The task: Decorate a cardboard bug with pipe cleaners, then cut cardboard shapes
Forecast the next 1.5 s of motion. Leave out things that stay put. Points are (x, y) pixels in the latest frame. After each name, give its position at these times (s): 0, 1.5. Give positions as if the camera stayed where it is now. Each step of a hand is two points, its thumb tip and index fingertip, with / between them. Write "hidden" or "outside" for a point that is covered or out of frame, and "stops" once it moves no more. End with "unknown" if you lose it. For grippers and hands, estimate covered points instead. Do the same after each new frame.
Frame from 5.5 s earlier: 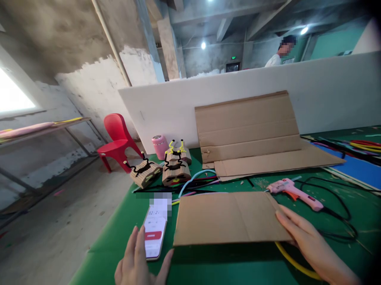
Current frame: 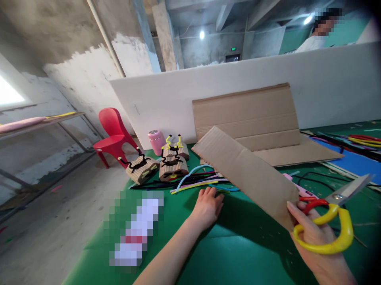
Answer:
small bunch of pastel and teal pipe cleaners: (205, 185) (244, 185)
left hand: (222, 204)/(224, 199) (213, 203)/(217, 201)

